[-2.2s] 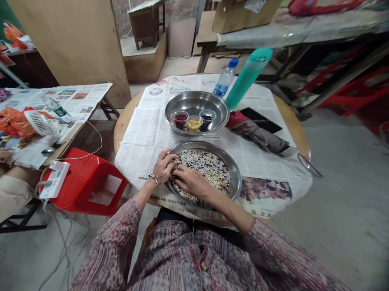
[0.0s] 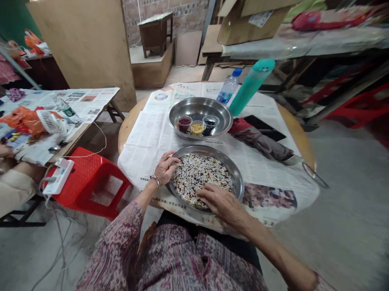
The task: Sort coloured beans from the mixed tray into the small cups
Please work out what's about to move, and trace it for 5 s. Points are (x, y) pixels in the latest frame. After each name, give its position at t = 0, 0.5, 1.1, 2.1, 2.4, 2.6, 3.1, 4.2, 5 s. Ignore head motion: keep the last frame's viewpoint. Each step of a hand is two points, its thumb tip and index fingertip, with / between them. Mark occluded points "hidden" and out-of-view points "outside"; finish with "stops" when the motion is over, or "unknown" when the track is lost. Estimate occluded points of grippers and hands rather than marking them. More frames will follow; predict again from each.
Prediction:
left hand: (174, 165)/(180, 163) (174, 166)/(179, 163) (195, 186)/(195, 183) (196, 181)/(200, 179) stops
right hand: (203, 196)/(197, 196) (204, 176)/(198, 170) (208, 177)/(202, 178) (208, 181)/(197, 174) (208, 181)/(198, 177) (206, 179)/(201, 181) (206, 179)/(201, 182) (207, 182)/(199, 185) (207, 182)/(198, 185)

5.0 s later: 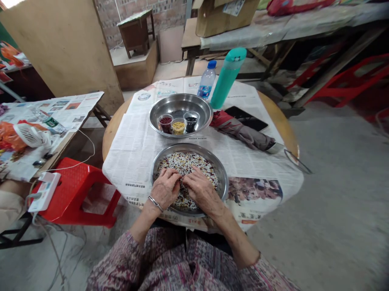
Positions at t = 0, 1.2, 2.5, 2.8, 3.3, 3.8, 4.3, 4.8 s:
left hand: (178, 181)/(184, 179) (175, 181)/(183, 180) (172, 182)/(179, 184) (170, 182)/(179, 183) (172, 182)/(181, 182) (172, 180)/(182, 180) (175, 181)/(178, 186) (177, 181)/(182, 187)
right hand: (189, 183)/(181, 187) (184, 185)/(186, 193) (185, 182)/(186, 190) (188, 179)/(189, 187) stops

